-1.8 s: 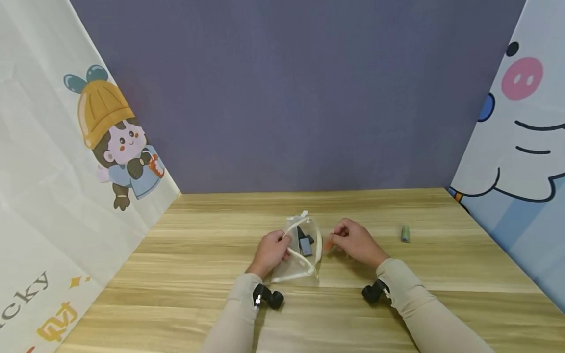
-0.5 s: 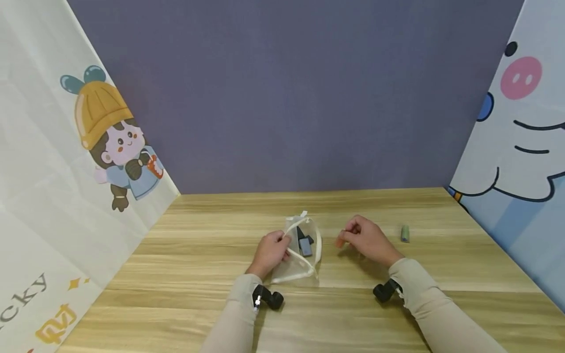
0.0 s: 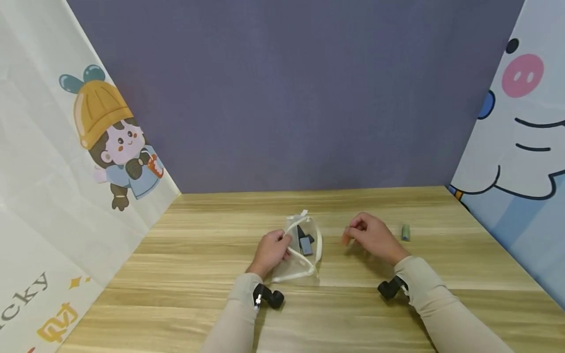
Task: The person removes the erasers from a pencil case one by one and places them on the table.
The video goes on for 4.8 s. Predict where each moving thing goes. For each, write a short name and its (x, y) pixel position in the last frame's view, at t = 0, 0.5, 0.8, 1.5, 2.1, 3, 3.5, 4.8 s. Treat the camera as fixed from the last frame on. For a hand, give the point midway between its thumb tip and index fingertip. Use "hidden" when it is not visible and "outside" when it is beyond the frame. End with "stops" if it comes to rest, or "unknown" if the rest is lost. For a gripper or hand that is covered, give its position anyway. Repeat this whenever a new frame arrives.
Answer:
orange eraser: (346, 238) (352, 233) (353, 233) (362, 227) (367, 225) (376, 225) (381, 230) hidden
right hand: (351, 231) (356, 226) (357, 226) (366, 220) (372, 217) (380, 217) (381, 221) (373, 229)

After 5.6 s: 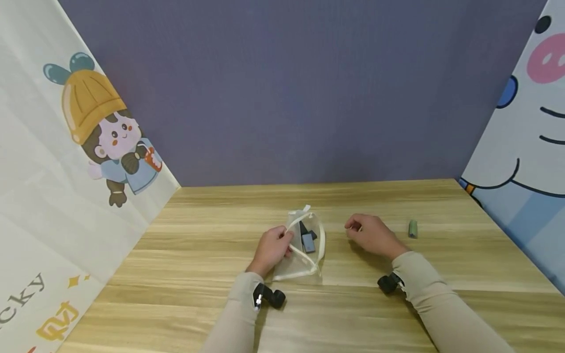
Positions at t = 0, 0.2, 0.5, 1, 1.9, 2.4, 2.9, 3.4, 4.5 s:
right hand: (351, 231) (347, 231) (340, 232) (332, 233) (314, 243) (310, 243) (308, 241) (310, 245) (316, 242)

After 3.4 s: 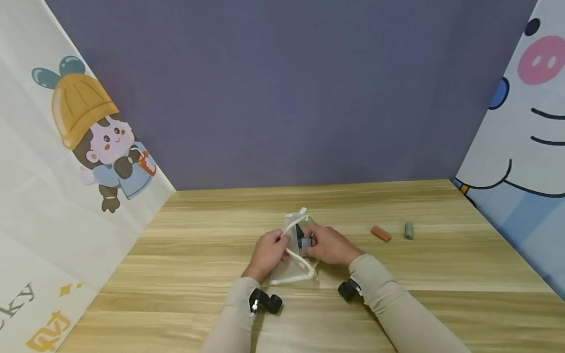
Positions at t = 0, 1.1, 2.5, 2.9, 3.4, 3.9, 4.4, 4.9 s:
blue-gray eraser: (306, 243) (311, 249) (316, 250) (316, 247) (317, 244) stops
right hand: (306, 247) (312, 245) (320, 249) (320, 246) (322, 247) stops

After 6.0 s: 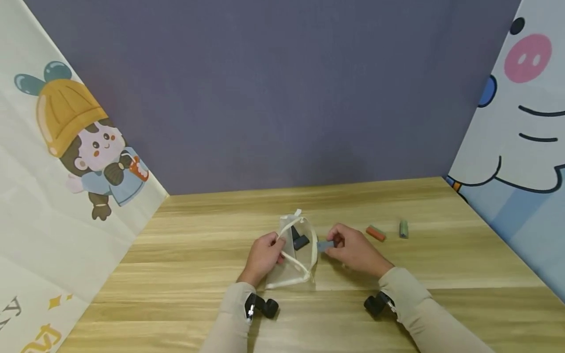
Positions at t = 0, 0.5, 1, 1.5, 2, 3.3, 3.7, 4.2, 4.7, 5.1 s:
blue-gray eraser: (326, 245) (330, 247) (334, 246) (338, 248) (342, 249) (365, 243) (371, 240) (384, 234) (392, 233) (395, 231)
right hand: (330, 248) (336, 249) (340, 247) (344, 248) (350, 249) (374, 239) (381, 235) (393, 230) (400, 228) (404, 227)

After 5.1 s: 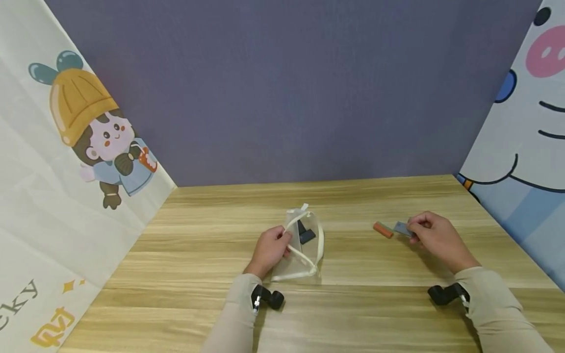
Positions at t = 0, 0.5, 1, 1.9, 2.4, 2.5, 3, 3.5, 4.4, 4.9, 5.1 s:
right hand: (412, 225) (415, 225) (416, 226) (412, 232) (415, 228) (415, 228) (408, 226) (393, 222) (360, 222) (341, 222) (335, 222)

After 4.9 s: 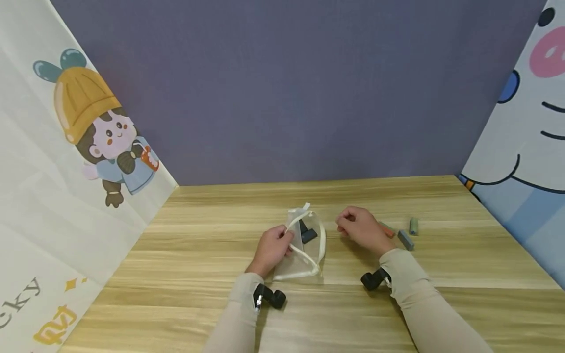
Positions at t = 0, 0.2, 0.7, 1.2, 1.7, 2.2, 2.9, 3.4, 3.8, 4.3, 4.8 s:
right hand: (343, 222) (337, 222) (328, 223) (316, 231) (315, 234) (316, 235) (312, 233) (314, 238) (318, 241) stops

